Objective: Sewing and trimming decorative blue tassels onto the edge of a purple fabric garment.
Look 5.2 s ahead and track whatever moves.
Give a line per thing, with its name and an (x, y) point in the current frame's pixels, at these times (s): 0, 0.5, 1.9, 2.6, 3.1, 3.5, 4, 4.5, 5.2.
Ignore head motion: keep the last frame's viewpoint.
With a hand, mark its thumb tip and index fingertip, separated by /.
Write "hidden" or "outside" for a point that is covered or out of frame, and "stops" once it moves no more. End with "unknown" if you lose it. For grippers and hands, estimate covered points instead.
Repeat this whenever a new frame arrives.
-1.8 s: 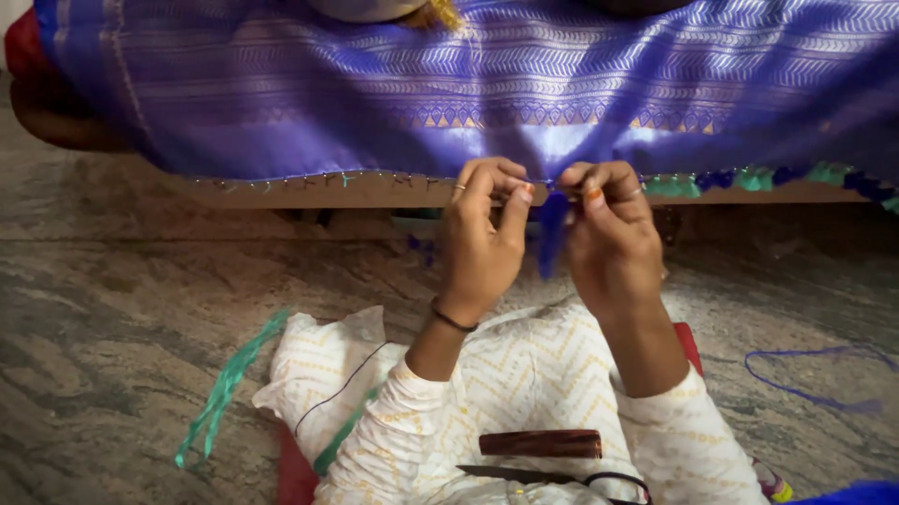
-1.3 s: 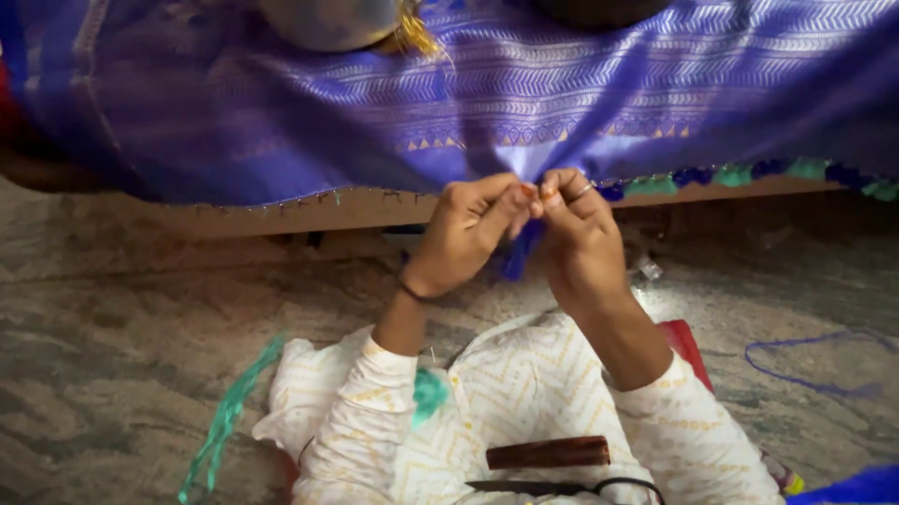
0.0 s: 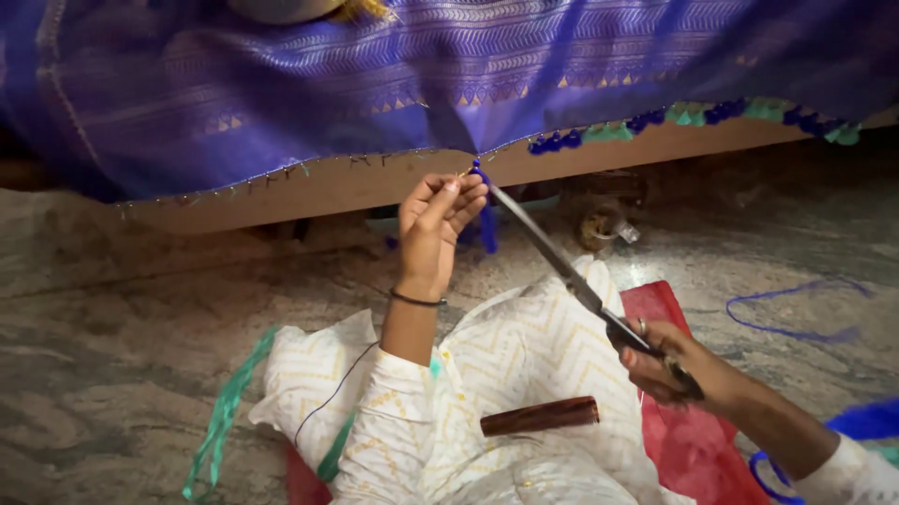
black-handled scissors: (583, 292) (575, 271) (612, 214) (607, 210) (635, 350) (554, 435) stops
blue thread bundle with needle: (486, 222) (477, 220) (481, 228) (489, 230) (478, 253) (495, 243) (551, 298) (524, 287) (511, 271)
left hand: (450, 183)/(458, 181) (457, 188)/(454, 191) (479, 192)/(495, 194) (484, 195)/(502, 200) (468, 212)/(479, 214) (473, 207)/(492, 210) (432, 205)/(428, 204) (459, 183)/(458, 168) (458, 174)/(467, 172)
right hand: (616, 359)/(635, 369) (604, 321)/(622, 336) (658, 288)/(681, 251) (641, 270)/(674, 238) (656, 387)/(657, 378) (537, 348)/(539, 308) (586, 330)/(574, 298) (541, 304)/(533, 300) (506, 244)/(505, 229)

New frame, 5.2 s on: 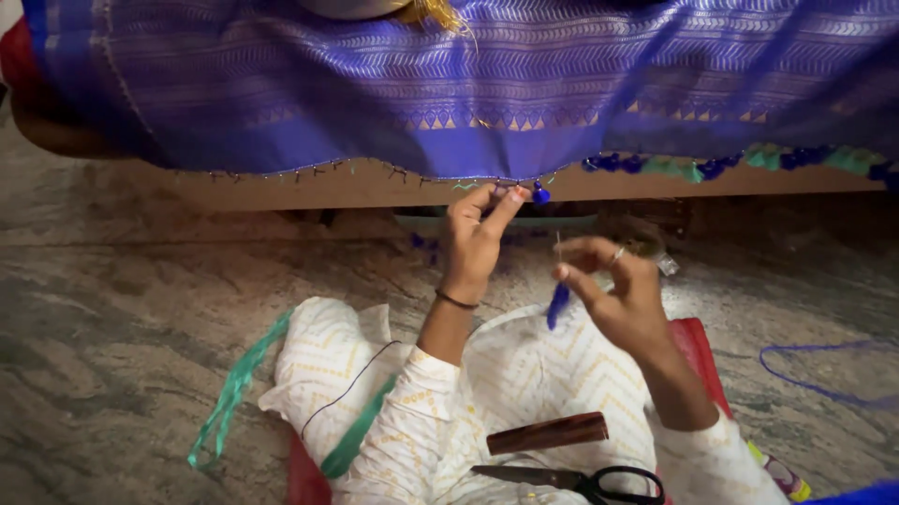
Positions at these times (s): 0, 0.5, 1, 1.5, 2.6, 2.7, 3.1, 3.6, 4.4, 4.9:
blue thread bundle with needle: (559, 300) (554, 235) (563, 270) (582, 231) (575, 223) (563, 224) (514, 224) (544, 250) (551, 266) (560, 224)
left hand: (518, 192)/(526, 191) (512, 186)/(517, 179) (514, 200)/(516, 195) (512, 199)/(512, 195) (512, 200)/(509, 196) (514, 201)/(509, 197) (511, 199)/(510, 166) (545, 194)/(559, 174) (546, 184)/(564, 169) (539, 208)/(570, 191)
right hand: (559, 272)/(559, 256) (562, 218)/(560, 206) (551, 204)/(553, 212) (546, 203)/(546, 209) (542, 197)/(543, 192) (536, 198)/(538, 190) (530, 192)/(530, 181) (553, 170)/(548, 156) (569, 165)/(574, 152) (590, 184)/(598, 177)

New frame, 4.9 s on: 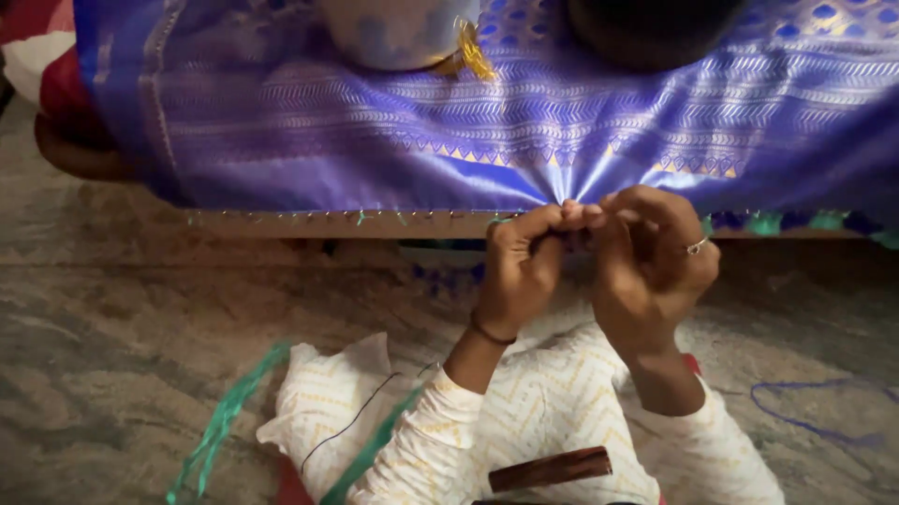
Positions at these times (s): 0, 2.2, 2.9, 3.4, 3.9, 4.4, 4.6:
brown comb: (549, 470) (549, 470) (549, 470) (549, 470) (549, 470) (641, 272) (618, 237)
blue thread bundle with needle: (577, 245) (622, 256) (533, 274) (543, 229) (529, 245) stops
left hand: (557, 230)/(588, 215) (546, 232)/(546, 215) (529, 228)/(506, 236) (522, 237)/(520, 211) (540, 217)/(554, 220) (536, 202)/(549, 207) (536, 199)/(548, 201)
right hand: (611, 209)/(620, 203) (798, 332)/(789, 345) (543, 294)/(542, 299) (538, 234)/(526, 235) (556, 323)/(555, 302) (630, 299)/(603, 274) (625, 239)/(602, 214)

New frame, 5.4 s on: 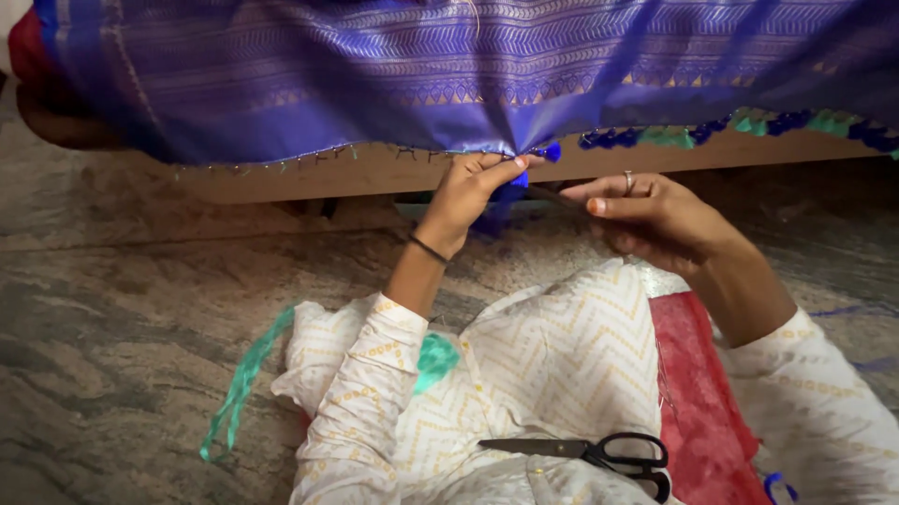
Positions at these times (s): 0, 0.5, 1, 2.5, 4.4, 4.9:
brown comb: (562, 201) (517, 392) stops
blue thread bundle with needle: (503, 208) (511, 215) (519, 216) (507, 224) (496, 189) (498, 201)
thin gold thread strand: hidden hidden (465, 26) (475, 58) (569, 218) hidden
left hand: (524, 163)/(540, 164) (518, 182)/(536, 186) (501, 203)/(501, 177) (513, 185)/(516, 179) (499, 167)/(504, 168) (496, 164)/(503, 166)
right hand: (595, 205)/(573, 196) (575, 330)/(562, 319) (513, 181)/(499, 184) (478, 57)/(476, 49) (752, 365)/(725, 356) unknown

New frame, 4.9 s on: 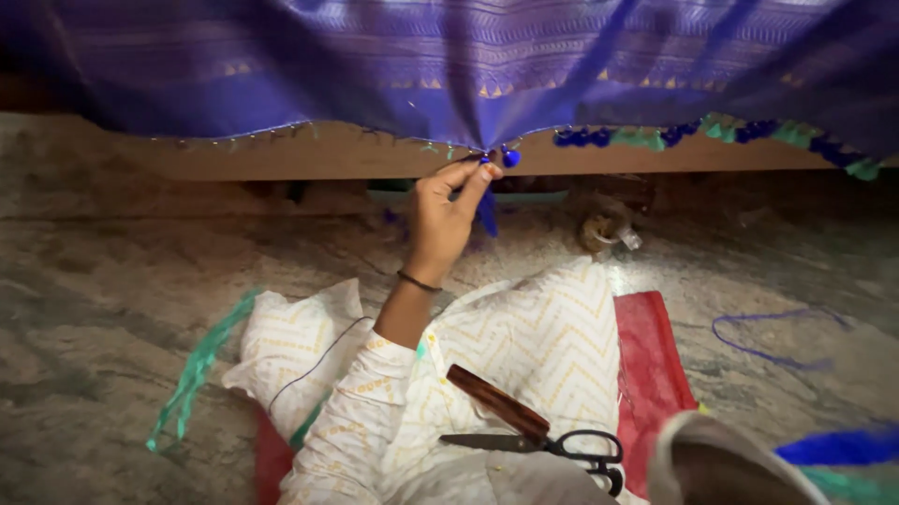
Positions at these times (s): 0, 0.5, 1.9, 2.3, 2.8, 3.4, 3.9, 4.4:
blue thread bundle with needle: (486, 209) (486, 204) (485, 200) (475, 207) (454, 214) (457, 219) (455, 217) (467, 215)
thin gold thread strand: hidden hidden (502, 179) (501, 178) (481, 164) (474, 172) (486, 176) (484, 175)
left hand: (486, 171)/(493, 172) (497, 181)/(499, 180) (488, 187)/(499, 187) (492, 185)/(497, 183) (476, 188)/(475, 182) (482, 188)/(480, 181) (478, 191)/(480, 187) (481, 190)/(477, 180)

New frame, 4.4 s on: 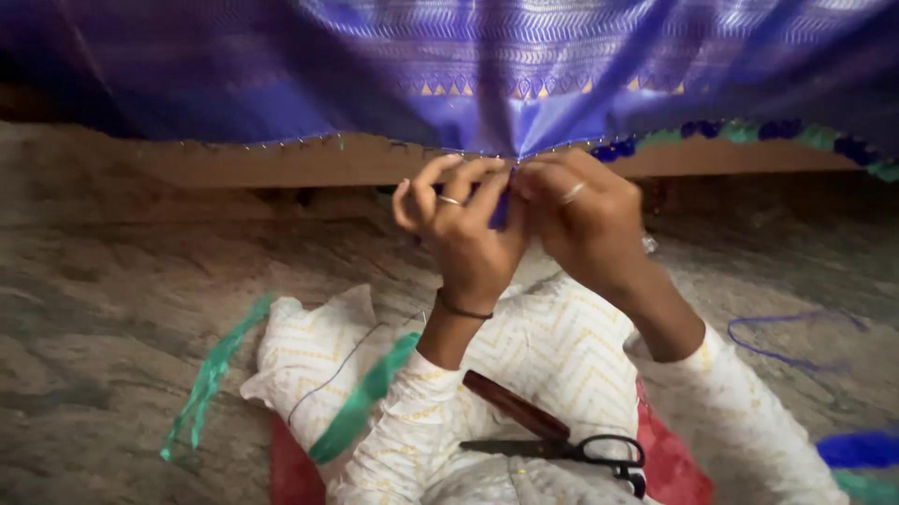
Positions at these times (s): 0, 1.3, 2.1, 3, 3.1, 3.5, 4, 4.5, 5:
thin gold thread strand: (514, 171) (520, 179) (515, 177) (514, 182) (513, 182) (513, 183) (534, 183) (506, 169) (499, 168)
left hand: (516, 186)/(511, 175) (505, 179)/(502, 171) (505, 168)/(500, 163) (497, 170)/(495, 175) (498, 175)/(495, 178) (487, 178)/(484, 184) (518, 179)/(521, 174) (499, 173)/(501, 172) (505, 170)/(498, 167)
right hand: (534, 190)/(528, 175) (535, 185)/(535, 179) (520, 181)/(522, 160) (536, 180)/(533, 182) (537, 179)/(532, 180) (543, 179)/(542, 182) (543, 180)/(541, 178) (520, 172)/(526, 154) (524, 168)/(512, 152)

